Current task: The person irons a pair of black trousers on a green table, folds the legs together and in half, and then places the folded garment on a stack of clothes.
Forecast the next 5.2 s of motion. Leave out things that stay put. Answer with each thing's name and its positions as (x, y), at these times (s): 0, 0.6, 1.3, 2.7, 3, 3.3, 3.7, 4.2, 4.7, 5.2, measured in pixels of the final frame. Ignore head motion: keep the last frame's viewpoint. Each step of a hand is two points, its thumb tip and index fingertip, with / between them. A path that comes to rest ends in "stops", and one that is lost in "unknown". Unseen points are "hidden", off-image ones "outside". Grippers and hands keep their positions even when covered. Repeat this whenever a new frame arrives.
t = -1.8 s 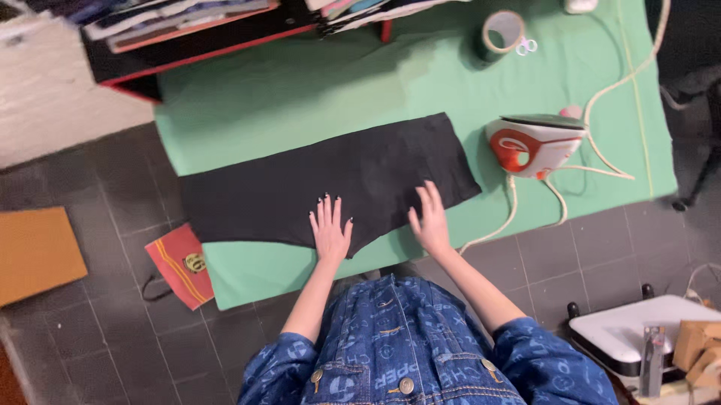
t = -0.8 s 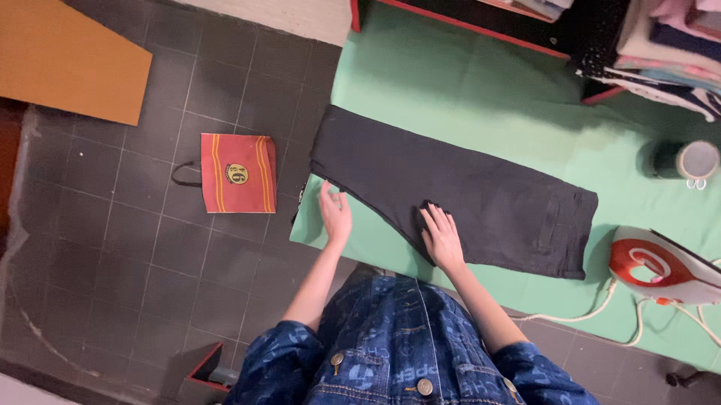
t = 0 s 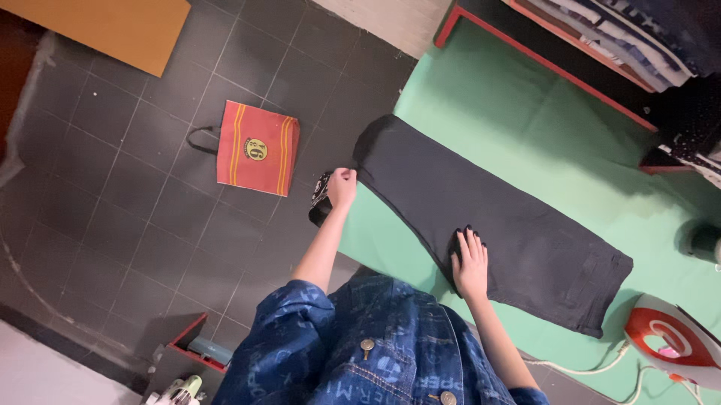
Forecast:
black trousers: (479, 223) (477, 223) (478, 223) (457, 205) (481, 225) (494, 230) (489, 228) (484, 228) (481, 227) (474, 227)
left hand: (353, 170)/(348, 170) (355, 163)/(356, 172) (361, 155)/(356, 164) (314, 71)/(290, 58) (400, 140)/(414, 121) (445, 232)/(462, 223) (437, 251)/(443, 248) (457, 222)/(446, 215) (414, 197)/(407, 188) (392, 195)/(386, 181)
right hand: (454, 255)/(458, 232) (455, 256)/(459, 233) (454, 256)/(457, 232) (454, 245)/(462, 224) (457, 208)/(465, 187) (457, 194)/(455, 193) (487, 212)/(490, 208) (497, 223)/(499, 220) (500, 223)/(505, 214) (493, 225)/(509, 208)

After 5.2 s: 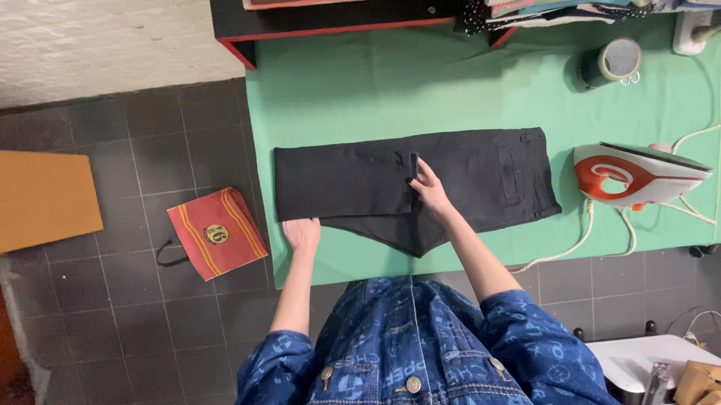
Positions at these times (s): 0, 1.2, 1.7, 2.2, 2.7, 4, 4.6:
black trousers: (411, 186) (407, 186) (414, 185) (414, 185) (412, 189) (403, 188) (396, 188)
left hand: (314, 210)/(303, 202) (293, 208)/(268, 214) (289, 203)/(272, 195) (403, 191)/(400, 165) (408, 192)/(402, 166) (519, 192)/(502, 168) (480, 184)/(481, 181)
right hand: (407, 180)/(412, 156) (406, 180)/(418, 149) (426, 183)/(440, 160) (511, 197)/(525, 189) (535, 196)/(540, 205) (506, 209)/(515, 182) (476, 220)/(514, 187)

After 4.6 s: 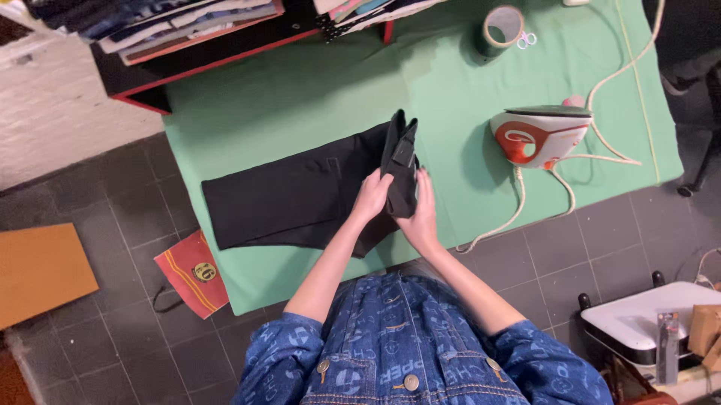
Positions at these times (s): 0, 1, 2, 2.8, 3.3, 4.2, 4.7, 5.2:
black trousers: (332, 195) (365, 185) (372, 194) (374, 185) (369, 187) (372, 187) (370, 191) (368, 192)
left hand: (390, 175)/(395, 171) (261, 211)/(239, 200) (237, 241)/(226, 245) (296, 253)/(284, 236) (336, 255)/(336, 236) (244, 254)/(248, 255) (237, 253)/(241, 256) (234, 256)/(241, 262)
right hand: (396, 211)/(418, 172) (470, 162)/(467, 155) (475, 188)/(487, 185) (345, 209)/(360, 198) (290, 199)/(291, 191) (301, 216)/(301, 191) (296, 221)/(302, 188) (306, 207)/(313, 175)

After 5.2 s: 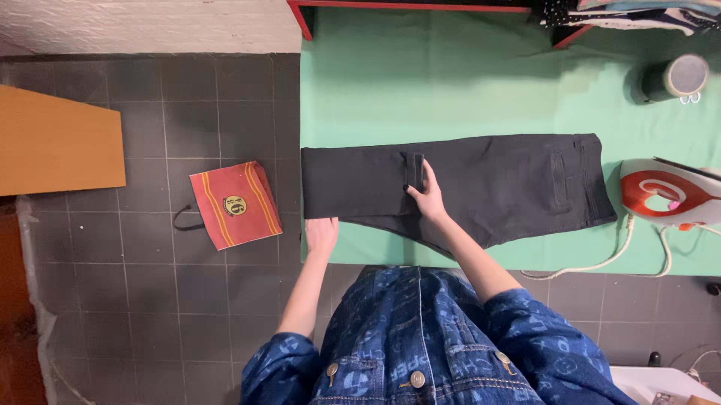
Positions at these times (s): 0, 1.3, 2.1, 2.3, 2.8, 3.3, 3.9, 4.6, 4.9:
black trousers: (456, 189) (450, 193) (462, 191) (461, 192) (455, 195) (417, 195) (364, 197) stops
left hand: (331, 208)/(332, 216) (419, 196)/(417, 170) (419, 195)/(410, 170) (422, 197)/(411, 172) (434, 160)/(429, 155) (391, 184)/(383, 174) (308, 176)/(298, 171) (378, 197)/(378, 172) (342, 191)/(329, 165)
right hand: (407, 184)/(425, 155) (574, 211)/(581, 229) (567, 202)/(572, 197) (557, 204)/(566, 197) (513, 204)/(512, 197) (413, 233)/(387, 216) (385, 221)/(384, 194) (383, 200)/(382, 175) (409, 195)/(412, 169)

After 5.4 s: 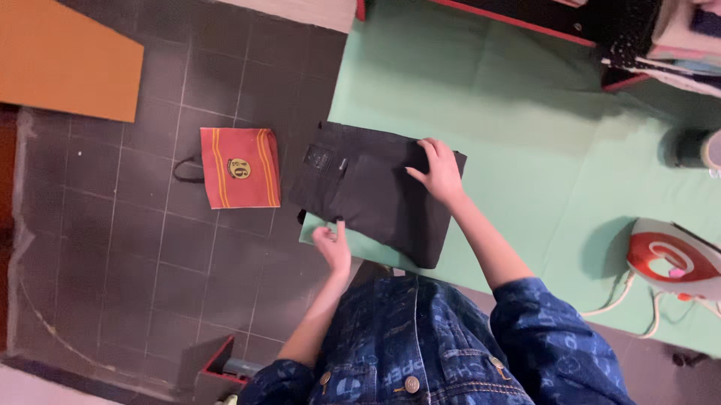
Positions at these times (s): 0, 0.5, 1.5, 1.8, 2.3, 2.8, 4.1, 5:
black trousers: (377, 189) (377, 188) (423, 204) (495, 84) (448, 195) (451, 194) (469, 168) (458, 169)
left hand: (342, 221)/(330, 230) (368, 218)/(359, 218) (375, 182)/(362, 178) (433, 128)/(421, 119) (391, 210)/(411, 205) (390, 208)/(428, 200) (441, 161)/(440, 134) (425, 160)/(398, 138)
right hand: (408, 172)/(419, 143) (382, 166)/(402, 141) (462, 180)/(455, 182) (512, 162)/(526, 144) (487, 232)/(481, 219) (490, 231)/(476, 213) (490, 192)/(517, 175) (495, 186)/(531, 181)

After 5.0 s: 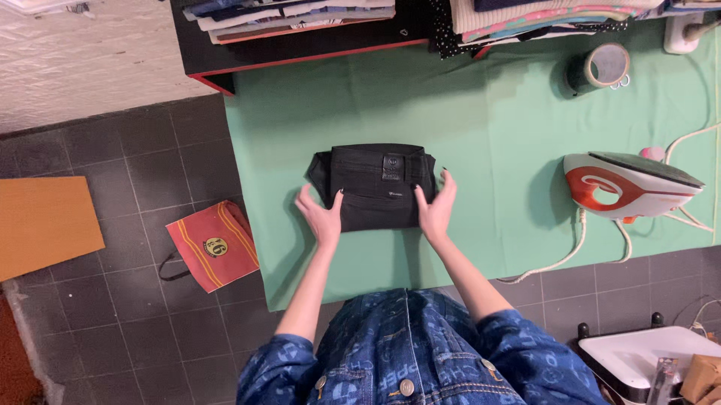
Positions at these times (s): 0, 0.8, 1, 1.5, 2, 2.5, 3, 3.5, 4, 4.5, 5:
black trousers: (375, 187) (380, 197) (380, 200) (372, 191) (295, 62) outside outside outside stops
left hand: (342, 193)/(308, 184) (361, 203)/(341, 199) (358, 206)/(334, 200) (341, 205)/(317, 193) (228, 102)/(189, 62) outside outside outside outside outside outside
right hand: (416, 187)/(444, 170) (412, 196)/(417, 192) (413, 195)/(418, 193) (417, 196)/(423, 170) (402, 79)/(411, 16) outside outside outside outside outside outside

